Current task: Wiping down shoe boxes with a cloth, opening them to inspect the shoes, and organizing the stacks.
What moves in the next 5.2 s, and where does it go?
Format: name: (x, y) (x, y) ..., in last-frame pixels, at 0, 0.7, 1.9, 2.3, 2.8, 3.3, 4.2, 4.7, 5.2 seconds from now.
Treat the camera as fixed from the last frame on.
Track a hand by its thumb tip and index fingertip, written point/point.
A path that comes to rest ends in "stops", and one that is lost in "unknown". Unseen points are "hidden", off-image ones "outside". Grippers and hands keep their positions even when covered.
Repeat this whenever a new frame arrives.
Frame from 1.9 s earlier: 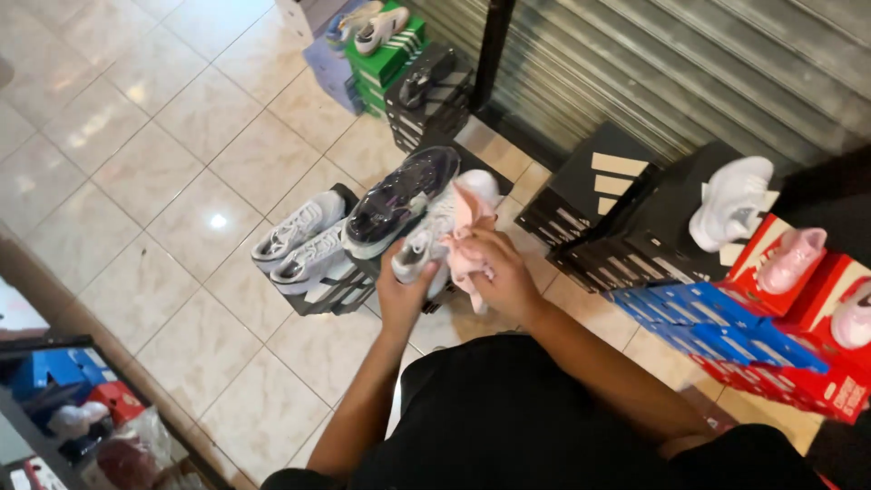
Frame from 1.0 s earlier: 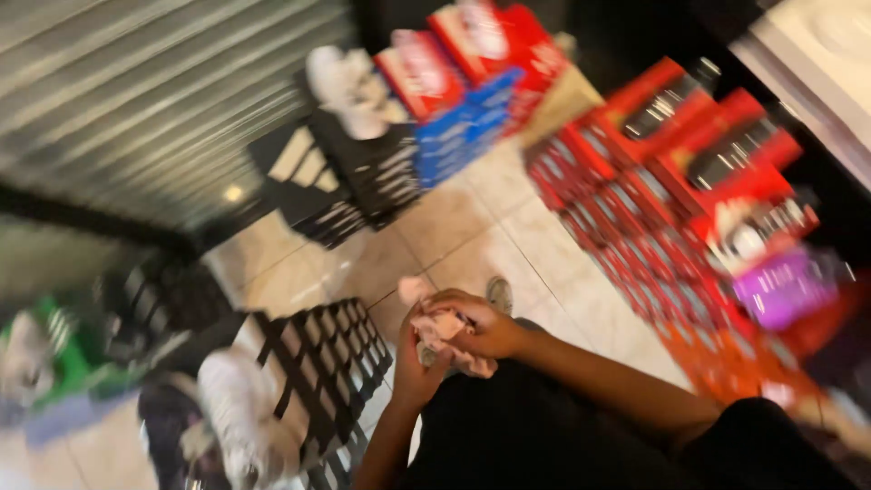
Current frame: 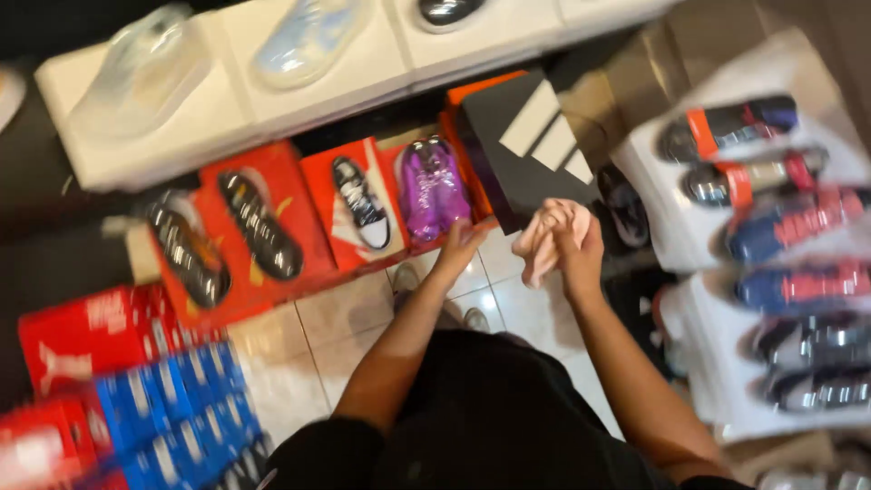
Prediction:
pink cloth: (550, 237) (553, 293) (363, 335) outside outside outside outside outside outside
black Adidas shoe box: (528, 150) (510, 174) (445, 384) outside outside outside outside outside outside
left hand: (488, 236)/(470, 223) (491, 203)/(464, 198) (452, 436)/(390, 409) outside outside outside outside outside outside
right hand: (548, 228)/(564, 211) (566, 277)/(588, 270) (348, 355)/(337, 330) outside outside outside outside outside outside

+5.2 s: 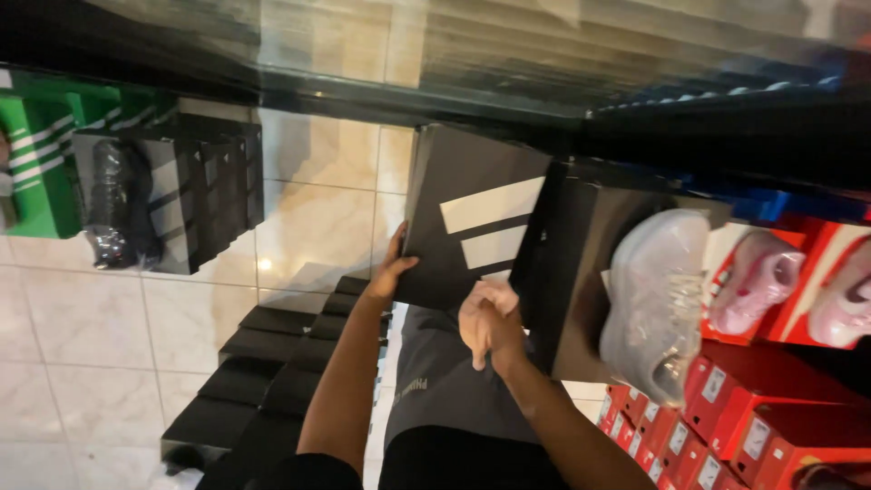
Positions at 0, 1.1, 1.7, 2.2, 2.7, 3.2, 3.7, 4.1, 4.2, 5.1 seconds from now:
pink cloth: (483, 313) (499, 361) (517, 456) outside outside outside outside outside outside outside
left hand: (419, 257)/(406, 219) (404, 270)/(382, 239) outside outside outside outside outside outside outside outside
right hand: (492, 304)/(479, 320) (490, 357)/(481, 355) (543, 453)/(523, 446) outside outside outside outside outside outside outside

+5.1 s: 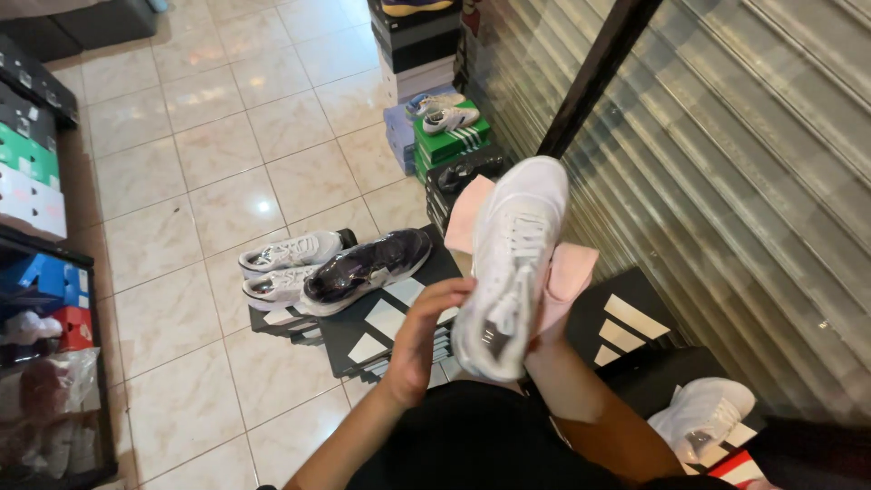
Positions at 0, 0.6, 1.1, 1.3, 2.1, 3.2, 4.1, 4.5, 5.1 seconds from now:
pink cloth: (561, 272) (527, 335) (495, 370) (497, 373) (473, 334) (507, 346) (480, 341) (555, 375) (604, 341)
white sneaker: (512, 265) (486, 288) (448, 254) (452, 258) (435, 252) (471, 302) (446, 304) (513, 312) (628, 299)
left hand: (436, 365)/(457, 292) (442, 304)/(443, 251) (430, 289)/(402, 241) (424, 285)/(400, 243) (442, 306)/(383, 253) (448, 344)/(429, 273) (415, 334)/(416, 276) (479, 327)/(482, 284) (616, 320)/(613, 289)
right hand: (518, 347)/(540, 288) (538, 309)/(559, 274) (493, 337)/(529, 290) (493, 339)/(536, 291) (472, 330)/(491, 277) (490, 321)/(506, 247) (480, 315)/(484, 254) (554, 338)/(560, 307) (602, 330)/(604, 323)

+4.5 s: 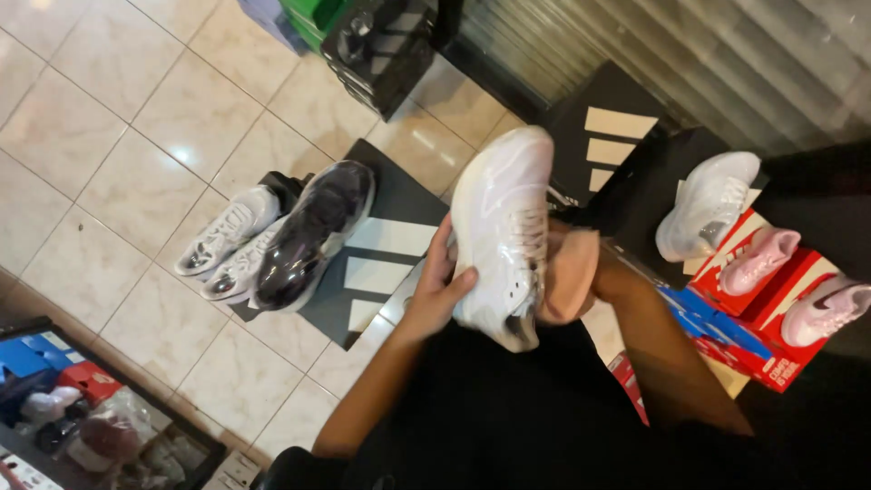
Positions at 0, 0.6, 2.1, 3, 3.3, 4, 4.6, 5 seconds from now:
pink cloth: (569, 275) (597, 176) (406, 229) (290, 331) (308, 222) (357, 294) (415, 157) (383, 285)
white sneaker: (501, 234) (615, 112) (604, 126) stops
dark purple sneaker in plastic wrap: (313, 234) (313, 234) (313, 234) (363, 214) (337, 291) (413, 272) (406, 244) (384, 182)
left hand: (471, 275)/(452, 214) (603, 150)/(591, 113) (361, 277)/(334, 268) (345, 308)/(304, 292) (353, 361)/(283, 337) (421, 373)/(387, 318) (440, 301)/(357, 294) (392, 310)/(370, 274)
right hand: (555, 235)/(549, 193) (591, 166)/(591, 155) (406, 235)/(405, 205) (310, 361)/(294, 339) (327, 239)/(312, 235) (390, 293)/(353, 292) (442, 202)/(415, 182) (408, 331)/(401, 300)

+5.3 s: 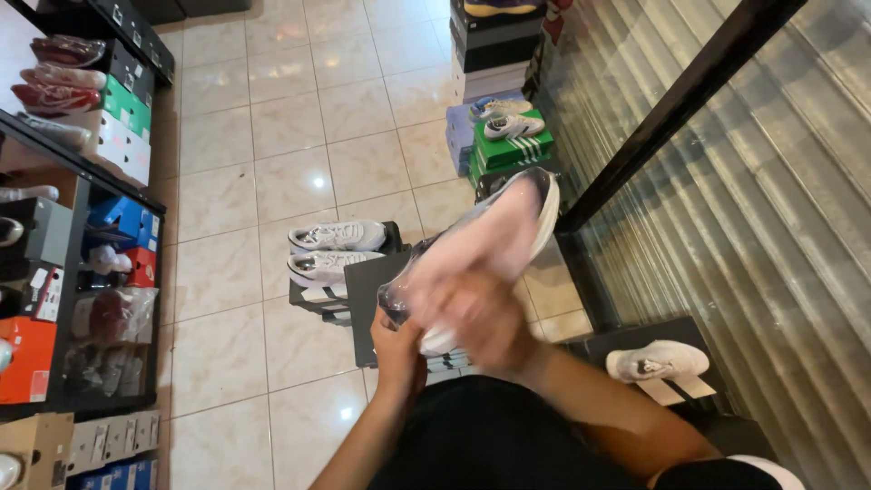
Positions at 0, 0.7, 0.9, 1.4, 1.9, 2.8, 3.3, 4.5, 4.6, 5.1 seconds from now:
pink cloth: (476, 259) (507, 228) (512, 205) (620, 165) (586, 361) (728, 290) (638, 351) (655, 442) (652, 443) (630, 386)
dark purple sneaker in plastic wrap: (470, 252) (466, 256) (462, 253) (504, 258) (606, 281) (556, 232) (601, 279) (655, 341) (650, 344) (646, 340)
left hand: (435, 321)/(414, 298) (401, 293)/(452, 283) (390, 297)/(444, 290) (412, 303)/(455, 303) (534, 336)/(513, 282) (497, 278)/(510, 261) (534, 291)/(541, 284) (619, 326)/(610, 332) (612, 333)/(603, 338) (582, 327)/(589, 324)
right hand: (459, 301)/(457, 285) (508, 271)/(488, 244) (499, 267)/(500, 244) (595, 204)/(605, 179) (654, 318)/(650, 299) (668, 308)/(723, 298) (647, 368)/(645, 358) (669, 437)/(654, 433) (665, 437)/(652, 434) (649, 396)/(642, 380)

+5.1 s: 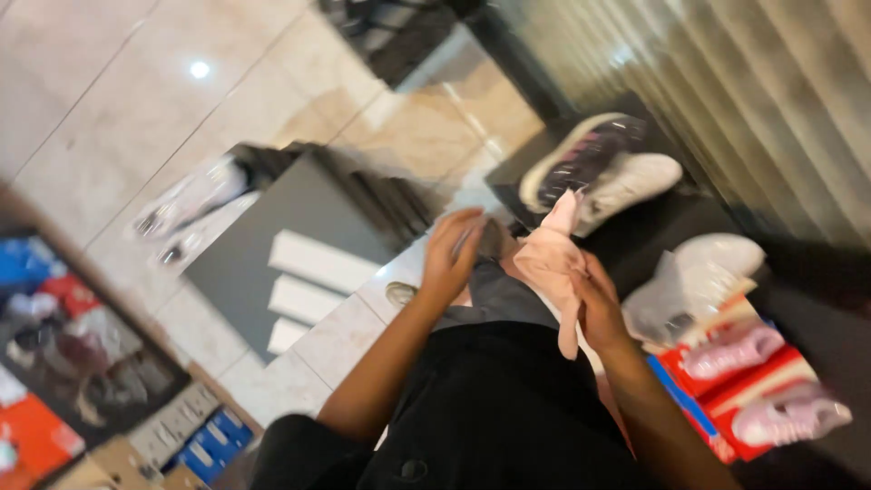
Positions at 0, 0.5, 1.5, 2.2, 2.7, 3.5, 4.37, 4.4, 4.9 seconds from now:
pink cloth: (553, 265) (311, 255) (245, 243) (295, 233) (335, 241) (382, 274) (299, 370) (294, 375) (139, 345)
left hand: (475, 233)/(482, 224) (232, 312)/(205, 301) (229, 305)/(209, 289) (229, 302)/(204, 289) (232, 304)/(209, 291) (238, 311)/(207, 294) (234, 318)/(203, 296) (231, 322)/(201, 299) (138, 353)/(151, 330)
right hand: (574, 273)/(566, 250) (302, 268)/(276, 236) (203, 246)/(218, 238) (310, 275)/(273, 277) (352, 283)/(311, 276) (366, 241)/(378, 228) (284, 380)/(308, 368) (281, 382)/(301, 371) (309, 246)/(325, 214)

